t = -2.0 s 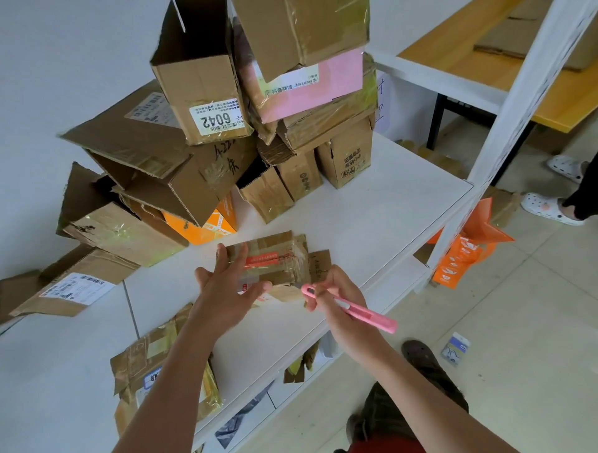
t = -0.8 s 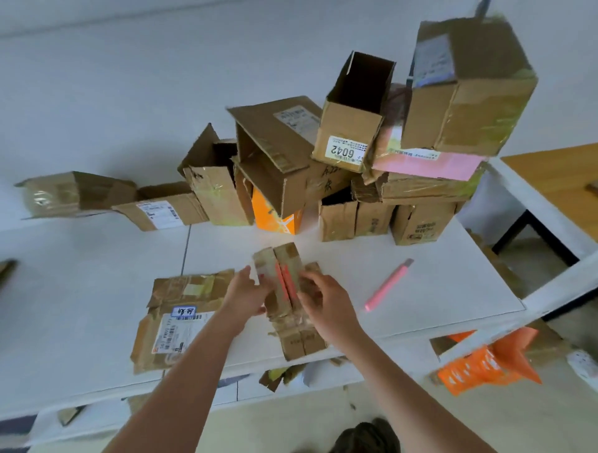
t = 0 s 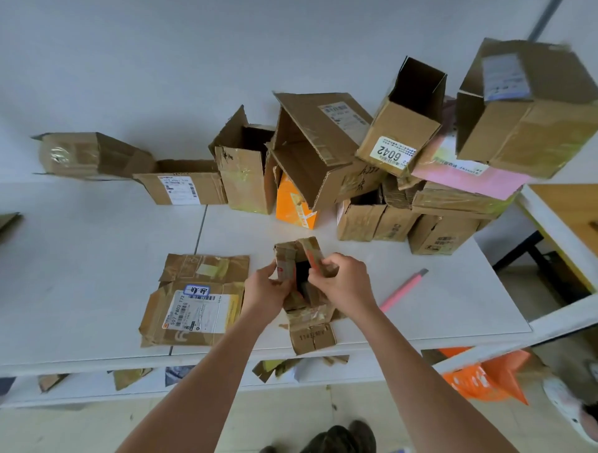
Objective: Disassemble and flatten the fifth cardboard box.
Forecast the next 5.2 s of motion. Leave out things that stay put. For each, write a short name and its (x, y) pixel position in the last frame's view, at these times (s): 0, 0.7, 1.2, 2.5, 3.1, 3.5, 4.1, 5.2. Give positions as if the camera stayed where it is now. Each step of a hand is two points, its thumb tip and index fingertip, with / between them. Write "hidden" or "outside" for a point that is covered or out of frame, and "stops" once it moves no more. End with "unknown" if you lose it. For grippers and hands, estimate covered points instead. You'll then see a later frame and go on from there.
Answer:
small cardboard box with red tape: (305, 291) (301, 293) (305, 295) (296, 293) (302, 288) (287, 296) (281, 306) (205, 296)
left hand: (291, 274)/(282, 257) (284, 276)/(282, 268) (303, 263)/(291, 272) (281, 285)/(275, 243) (277, 285)/(271, 244) (248, 277)/(251, 284) (246, 310)/(240, 298) (143, 303)/(108, 305)
right hand: (309, 269)/(318, 265) (317, 278)/(317, 270) (325, 282)/(325, 283) (316, 267)/(318, 256) (312, 283)/(340, 257) (335, 323)/(315, 294) (303, 316)/(312, 285) (229, 286)/(245, 254)

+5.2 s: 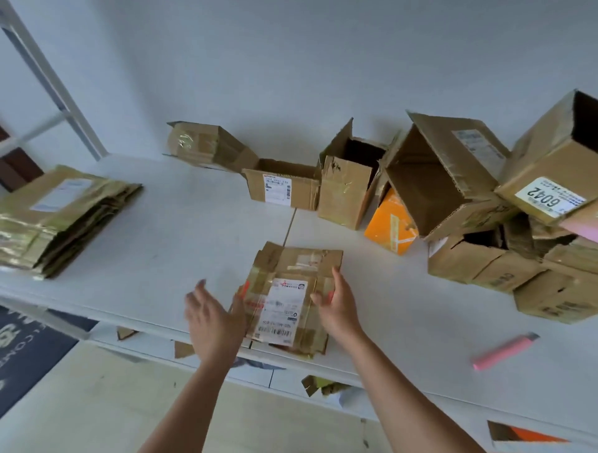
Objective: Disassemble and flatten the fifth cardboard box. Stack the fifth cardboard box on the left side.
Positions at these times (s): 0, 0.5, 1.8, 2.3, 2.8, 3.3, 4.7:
small cardboard box with red tape: (292, 299) (289, 299) (104, 298) (108, 245) (144, 242) (136, 244) (132, 240)
long taped cardboard box: (209, 147) (209, 147) (209, 147) (209, 147) (209, 147) (209, 147) (179, 191)
left hand: (239, 292)/(208, 286) (263, 305)/(243, 282) (10, 318)/(24, 318) (8, 261)/(4, 234) (85, 270)/(113, 254) (107, 225)/(119, 222) (134, 209)/(125, 212)
right hand: (314, 295)/(333, 266) (288, 309)/(307, 282) (126, 299)/(145, 267) (121, 258)/(153, 244) (136, 250)/(153, 226) (149, 216)/(154, 228) (167, 194)/(181, 191)

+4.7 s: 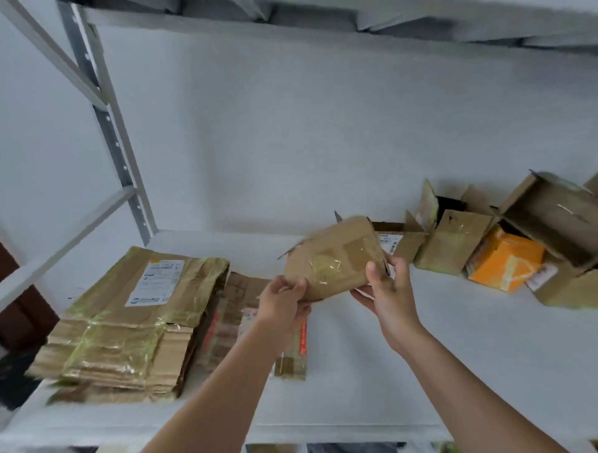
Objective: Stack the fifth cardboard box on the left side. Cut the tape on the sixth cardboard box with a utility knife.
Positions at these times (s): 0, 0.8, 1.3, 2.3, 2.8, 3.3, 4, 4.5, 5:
long taped cardboard box: (335, 259) outside (589, 341) (546, 342) (548, 340) (549, 348) (542, 349) (536, 349) (535, 345)
left hand: (306, 284)/(301, 289) outside outside outside/(574, 310) (594, 317)/(571, 308) (569, 305)/(540, 281) (562, 309)/(537, 285) (553, 312)/(533, 290) (554, 308)/(529, 288)
right hand: (368, 261)/(375, 257) outside outside outside outside (588, 266)/(597, 271) (574, 269)/(595, 277) (567, 277)/(575, 285) outside

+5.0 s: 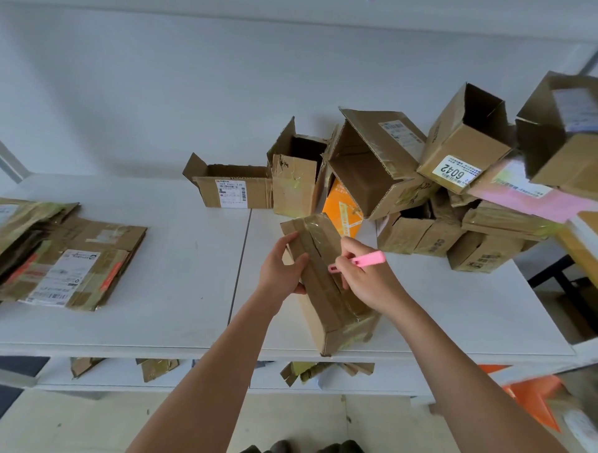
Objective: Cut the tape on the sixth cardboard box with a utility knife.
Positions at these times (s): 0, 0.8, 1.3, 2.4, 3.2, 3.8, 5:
pink utility knife: (357, 262) (469, 343) (409, 294) (400, 284) (384, 288) (383, 310) (362, 314)
long taped cardboard box: (329, 283) (338, 280) (311, 285) (288, 264) (288, 264) (288, 265) (290, 269)
left hand: (306, 252)/(299, 233) (327, 254)/(284, 210) (294, 241)/(267, 229) (319, 280)/(303, 227) (319, 283)/(304, 230) (321, 282)/(305, 228) (297, 250)/(266, 240)
right hand: (339, 258)/(350, 268) (447, 310)/(446, 327) (403, 265)/(404, 271) (388, 266)/(385, 275) (370, 271)/(375, 280) (372, 285)/(372, 299) (357, 291)/(356, 298)

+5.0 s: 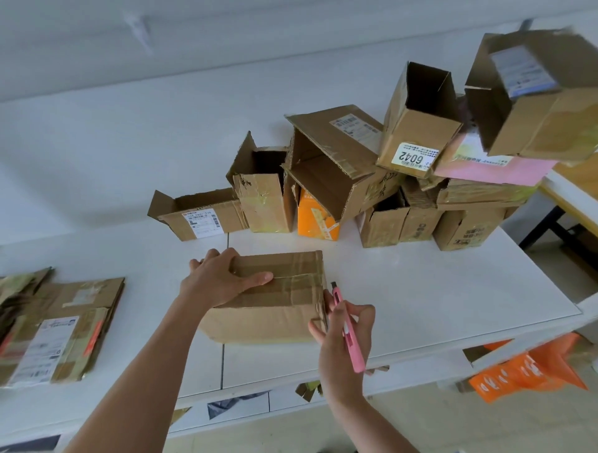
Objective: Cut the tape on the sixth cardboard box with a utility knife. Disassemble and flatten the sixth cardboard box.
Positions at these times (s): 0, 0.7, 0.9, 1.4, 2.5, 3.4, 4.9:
pink utility knife: (348, 328) (320, 280) (342, 259) (351, 305) (348, 302) (347, 328) (340, 308)
long taped cardboard box: (266, 295) (269, 285) (272, 280) (277, 282) (248, 288) (250, 286) (238, 297)
left hand: (270, 274)/(240, 268) (251, 277)/(235, 301) (268, 276)/(249, 299) (269, 268)/(233, 227) (270, 291)/(259, 246) (271, 293)/(261, 246) (204, 286)/(186, 288)
right hand: (339, 304)/(338, 313) (312, 262)/(314, 274) (327, 246)/(330, 253) (339, 287)/(339, 296) (331, 280)/(333, 288) (326, 304)/(329, 317) (251, 278)/(243, 257)

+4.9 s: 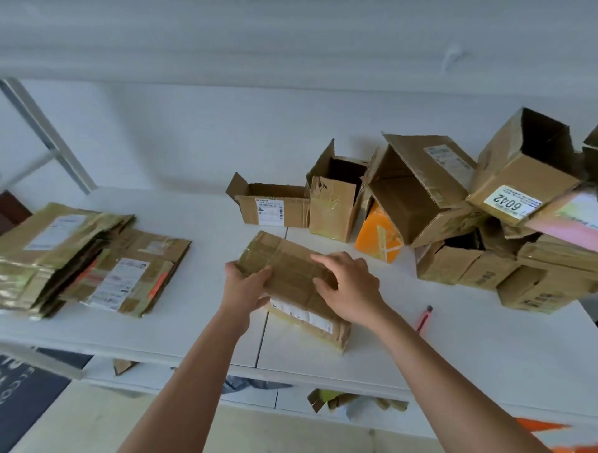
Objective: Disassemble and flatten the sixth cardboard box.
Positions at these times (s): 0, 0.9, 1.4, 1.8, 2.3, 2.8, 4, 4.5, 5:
long taped cardboard box: (296, 288) (316, 279) (314, 278) (320, 277) (325, 277) (320, 275) (303, 275) (300, 257) (304, 295)
left hand: (268, 269)/(251, 266) (304, 275)/(282, 229) (298, 273)/(280, 229) (298, 273)/(282, 228) (295, 272)/(282, 224) (290, 270)/(285, 220) (280, 285)/(289, 246) (272, 280)/(233, 223) (246, 287)/(246, 268)
right hand: (315, 274)/(310, 253) (318, 274)/(330, 243) (315, 282)/(326, 238) (321, 283)/(327, 236) (345, 277)/(343, 249) (348, 281)/(364, 260) (329, 288)/(333, 265) (329, 271)/(318, 245) (324, 289)/(362, 250)

